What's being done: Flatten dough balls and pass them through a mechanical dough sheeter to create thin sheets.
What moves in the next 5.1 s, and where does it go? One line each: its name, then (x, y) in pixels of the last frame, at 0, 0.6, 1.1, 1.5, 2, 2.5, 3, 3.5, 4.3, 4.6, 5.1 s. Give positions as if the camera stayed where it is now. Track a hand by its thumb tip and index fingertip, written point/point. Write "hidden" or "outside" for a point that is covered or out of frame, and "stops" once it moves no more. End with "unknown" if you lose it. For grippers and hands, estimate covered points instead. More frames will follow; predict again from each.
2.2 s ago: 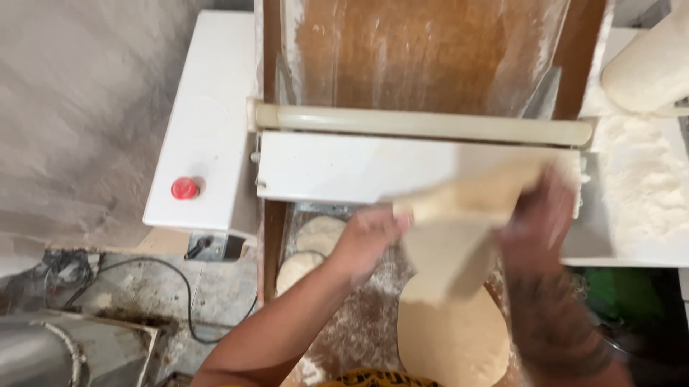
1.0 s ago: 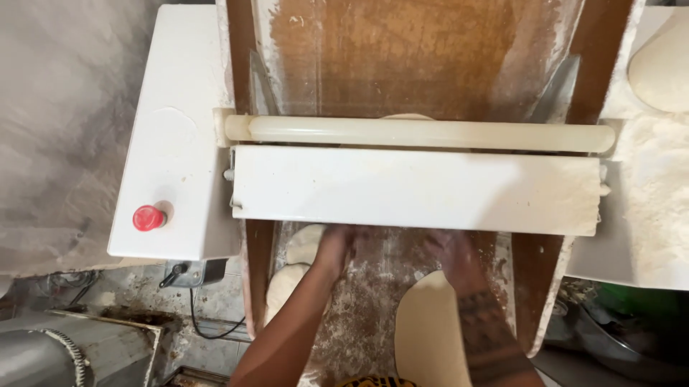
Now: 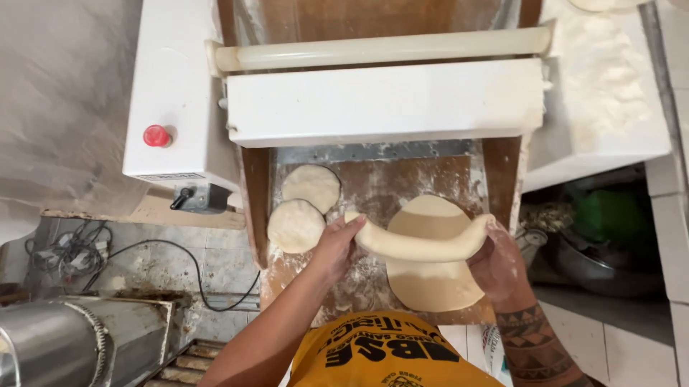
flat dough sheet: (420, 241) (445, 248) (434, 251) stops
round dough piece: (296, 226) (296, 226) (296, 226) (296, 226) (296, 226) (296, 226) (296, 226) (308, 223) (338, 77) outside (367, 81)
left hand: (363, 215)/(364, 216) (402, 279)/(402, 277) (338, 296)/(341, 297) (314, 325)/(318, 326) (298, 314)/(303, 315) (294, 323)/(296, 321) (283, 331)/(285, 329) (309, 229)/(307, 201) unknown
right hand: (490, 216)/(477, 219) (500, 288)/(497, 287) (626, 147)/(635, 144) (632, 86)/(632, 80) (570, 200)/(553, 193) (449, 270)/(461, 236) (452, 277)/(448, 249) (419, 332)/(410, 309) (441, 258)/(440, 244) (429, 225)/(429, 217) (400, 164)/(404, 157)

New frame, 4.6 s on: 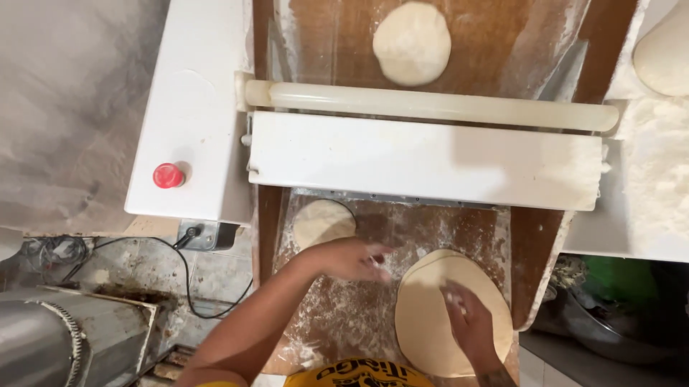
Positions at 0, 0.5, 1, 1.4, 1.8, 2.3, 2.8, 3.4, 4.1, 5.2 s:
round dough piece: (411, 44) (406, 141) (402, 212) (390, 246) (403, 249) outside (429, 2) (422, 150) (416, 272) (462, 340)
left hand: (390, 274)/(405, 245) (385, 189)/(379, 184) (384, 196)/(375, 193) (370, 264)/(366, 263) (384, 263)/(383, 256) outside (398, 51)/(388, 30) (332, 178)/(349, 175) (366, 259)/(366, 251) outside/(403, 377)
right hand: (448, 294)/(446, 281) (418, 211)/(422, 203) (408, 202)/(405, 207) (417, 273)/(416, 274) (458, 258)/(431, 271) outside (458, 62)/(468, 42) (460, 182)/(442, 176) (478, 277)/(468, 275) (535, 349)/(537, 337)

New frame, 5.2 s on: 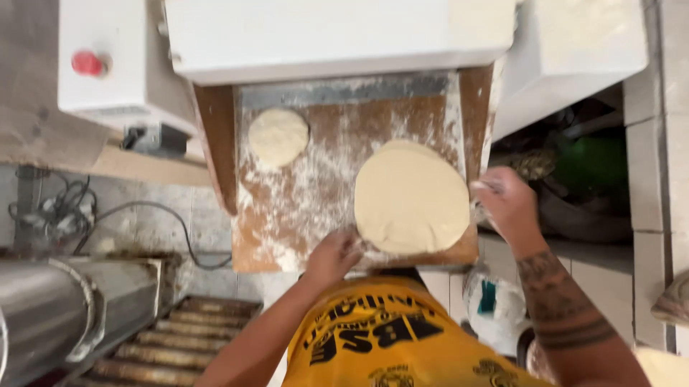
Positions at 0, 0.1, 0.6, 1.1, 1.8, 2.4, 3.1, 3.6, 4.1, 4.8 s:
round dough piece: (278, 137) (278, 137) (278, 137) (278, 137) (278, 137) (278, 137) (280, 126) (286, 128) outside outside
left hand: (367, 257)/(362, 243) (380, 250)/(382, 230) (389, 237)/(386, 228) (333, 251)/(338, 235) (255, 274)/(258, 264) (243, 256)/(247, 248) (272, 126)/(257, 103) (284, 123)/(283, 112) outside (309, 92)/(308, 90)
right hand: (473, 190)/(478, 182) (437, 222)/(439, 205) (410, 240)/(408, 229) (581, 45)/(579, 56) (495, 129)/(488, 124) (367, 198)/(373, 176) (406, 214)/(421, 185) (382, 219)/(386, 200) (391, 197)/(389, 183) (371, 79)/(370, 77)

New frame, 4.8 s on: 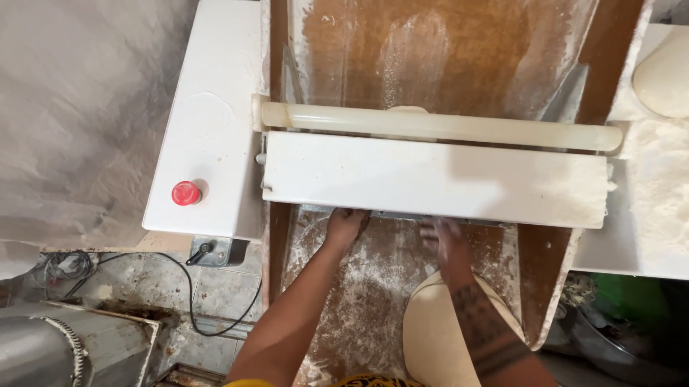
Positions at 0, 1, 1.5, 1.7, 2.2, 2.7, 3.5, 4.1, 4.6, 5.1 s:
round dough piece: (407, 110) (392, 256) (399, 283) (435, 265) (430, 13) (423, 69) (403, 221) (428, 314) (483, 348) (454, 327)
left hand: (367, 217)/(363, 210) (375, 275)/(372, 283) (379, 300)/(379, 295) (396, 255)/(404, 260) (404, 51)/(411, 21) (386, 79)/(375, 57) (351, 204)/(362, 196) (375, 304)/(376, 304) (434, 365)/(430, 355) outside
right hand: (439, 228)/(434, 221) (415, 283)/(411, 275) (447, 296)/(435, 294) (506, 243)/(504, 232) (465, 39)/(472, 17) (444, 92)/(449, 61) (429, 206)/(455, 198) (496, 311)/(490, 304) outside (637, 344)/(638, 345)

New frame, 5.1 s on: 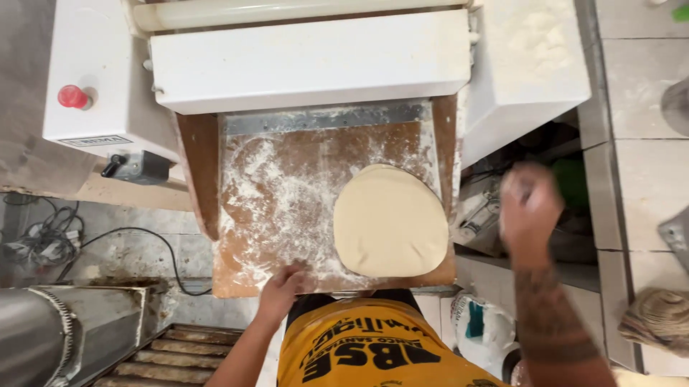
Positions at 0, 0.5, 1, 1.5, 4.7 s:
left hand: (300, 277)/(303, 276) (250, 382)/outside (263, 353)/(264, 351) outside outside
right hand: (511, 180)/(516, 183) (542, 43)/(549, 37) (451, 153)/(454, 153) (381, 215)/(392, 184) outside

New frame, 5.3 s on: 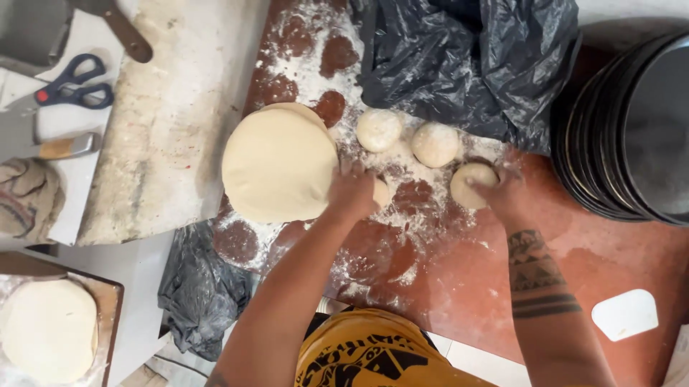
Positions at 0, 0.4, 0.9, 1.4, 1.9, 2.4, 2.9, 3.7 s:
dough ball: (371, 192) (298, 266) outside outside outside outside outside outside
dough ball: (474, 185) (423, 223) (161, 386) outside outside outside outside outside
left hand: (376, 211)/(371, 177) (319, 263)/(302, 229) outside outside outside outside outside outside
right hand: (468, 186)/(489, 184) (430, 243)/(436, 203) (198, 348)/(186, 348) outside outside outside outside outside

